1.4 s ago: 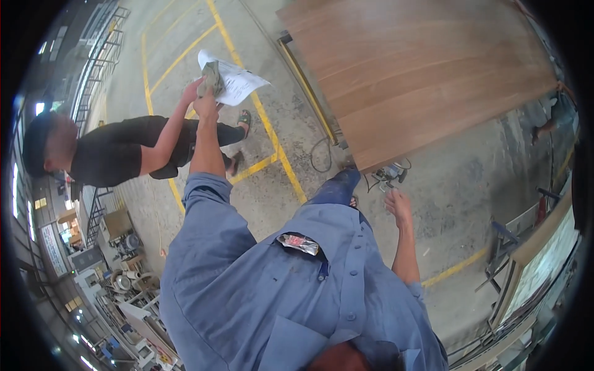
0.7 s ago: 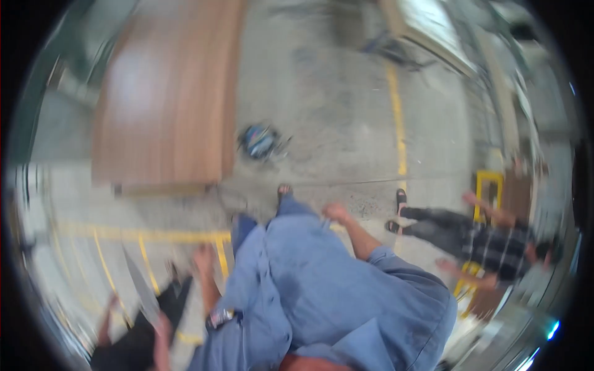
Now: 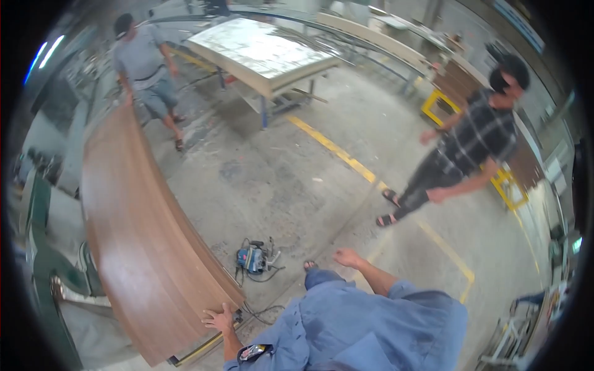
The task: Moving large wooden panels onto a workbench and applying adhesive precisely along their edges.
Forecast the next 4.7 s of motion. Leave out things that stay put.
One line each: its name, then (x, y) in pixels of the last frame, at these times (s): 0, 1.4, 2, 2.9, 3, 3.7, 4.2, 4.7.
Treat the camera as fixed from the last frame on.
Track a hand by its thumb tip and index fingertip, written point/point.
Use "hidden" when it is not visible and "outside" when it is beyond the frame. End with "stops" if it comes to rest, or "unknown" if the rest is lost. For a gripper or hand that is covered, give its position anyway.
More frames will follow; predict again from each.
left hand: (225, 305)/(202, 310) (225, 304)/(201, 317) (208, 229)/(192, 251) (230, 283)/(226, 310) (231, 278)/(232, 304) (172, 171)/(161, 187) (164, 192)/(171, 189) (177, 213)/(182, 209)
right hand: (331, 258)/(334, 257) (297, 189)/(296, 186) (254, 144)/(258, 147) (204, 142)/(207, 141) (203, 139)/(208, 138) (199, 112)/(203, 114) (204, 102)/(207, 103) (206, 108)/(211, 108)

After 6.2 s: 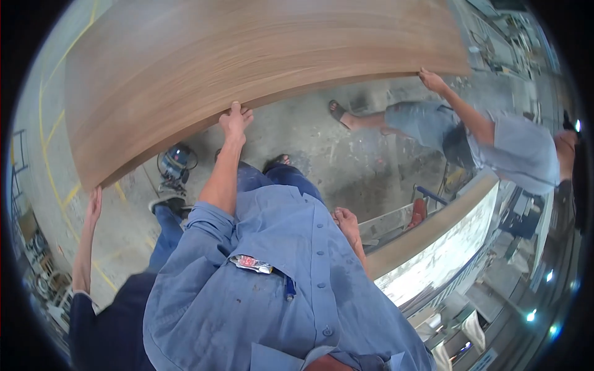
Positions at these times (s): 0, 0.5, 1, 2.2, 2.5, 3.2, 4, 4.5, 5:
left hand: (234, 102)/(236, 107) (342, 72)/(343, 82) (414, 71)/(413, 81) (469, 73)/(471, 71) (477, 79)/(475, 79) (477, 84)/(473, 81) (468, 75)/(467, 72) (455, 77)/(464, 75) (457, 76)/(464, 75)
right hand: (336, 211)/(331, 211) (381, 187)/(378, 186) (418, 164)/(413, 165) (459, 107)/(455, 108) (460, 111)/(456, 112) (462, 134)/(456, 137) (463, 126)/(458, 127) (463, 127)/(458, 128) (468, 148)/(465, 151)

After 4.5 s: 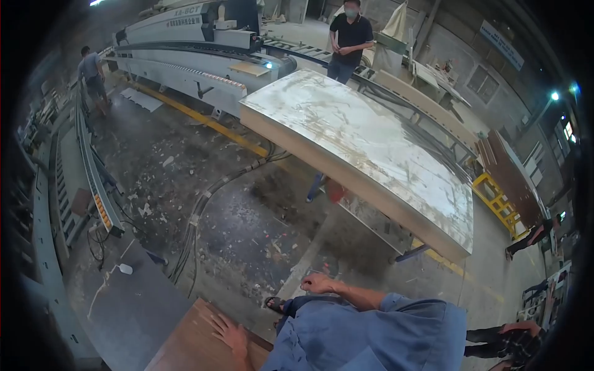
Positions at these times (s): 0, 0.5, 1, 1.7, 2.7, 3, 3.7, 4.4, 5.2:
left hand: (242, 328)/(217, 315) (241, 329)/(225, 321) (263, 339)/(241, 335) (229, 298)/(236, 311) (253, 246)/(262, 254) (200, 309)/(215, 329) (203, 307)/(216, 327) (250, 340)/(257, 338) (263, 346)/(269, 347)
right hand: (302, 287)/(303, 286) (324, 265)/(324, 260) (239, 277)/(240, 275) (180, 316)/(177, 318) (197, 293)/(199, 297) (170, 274)/(173, 275) (143, 268)/(141, 265) (213, 365)/outside (216, 363)/outside

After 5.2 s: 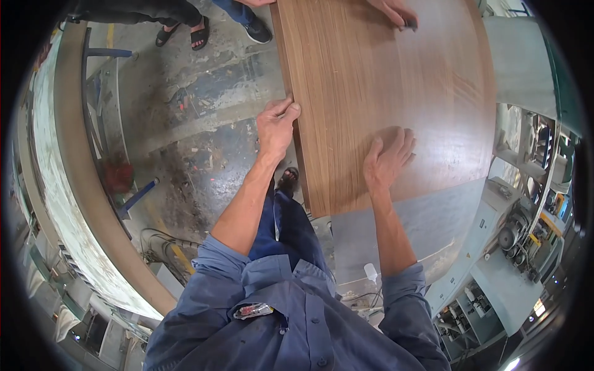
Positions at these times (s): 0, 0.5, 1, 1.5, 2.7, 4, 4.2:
left hand: (297, 107)/(293, 96) (290, 96)/(292, 97) (296, 106)/(291, 98) (294, 111)/(290, 99) (286, 100)/(286, 97) (273, 197)/(271, 192) (265, 209)/(264, 207)
right hand: (381, 140)/(404, 131) (382, 141)/(405, 130) (381, 140)/(405, 130) (382, 140)/(405, 130) (382, 140)/(405, 131) (360, 271)/(359, 271) (365, 269)/(364, 271)

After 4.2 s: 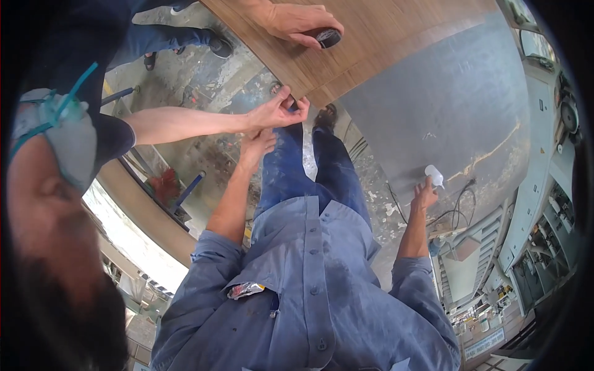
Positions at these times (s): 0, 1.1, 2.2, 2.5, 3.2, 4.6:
small white glue bottle: (433, 175) (424, 162) (411, 150) (384, 141) (396, 135) (405, 134)
left hand: (270, 129)/(273, 132) (277, 151)/(279, 147) (289, 132)/(290, 133) (288, 119)/(291, 120) (283, 116)/(286, 118) (295, 107)/(296, 102)
right hand: (428, 176)/(429, 181) (420, 158)/(428, 158) (403, 147)/(418, 145) (377, 143)/(389, 134) (385, 134)/(399, 127) (400, 131)/(410, 130)

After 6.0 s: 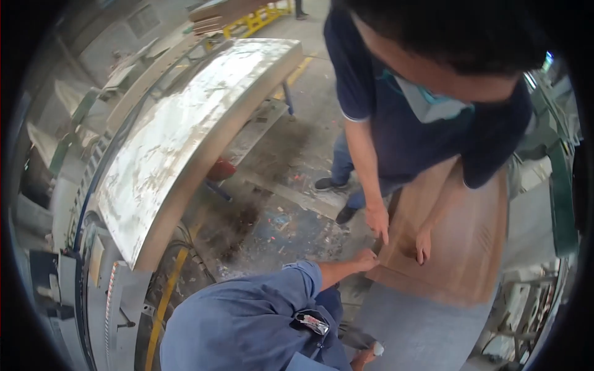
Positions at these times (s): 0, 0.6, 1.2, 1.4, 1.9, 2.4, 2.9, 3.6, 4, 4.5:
small white glue bottle: (378, 349) (376, 348) (376, 348) (376, 348) (375, 349) (375, 349) (376, 348) (376, 347) (378, 346) (386, 330)
right hand: (375, 343)/(378, 342) (370, 343)/(374, 346) (372, 343)/(374, 347) (372, 343)/(374, 348) (373, 343)/(377, 348) (374, 344)/(377, 349) (375, 342)/(376, 346) (374, 344)/(376, 348) (378, 341)/(378, 342) (378, 328)/(380, 329)

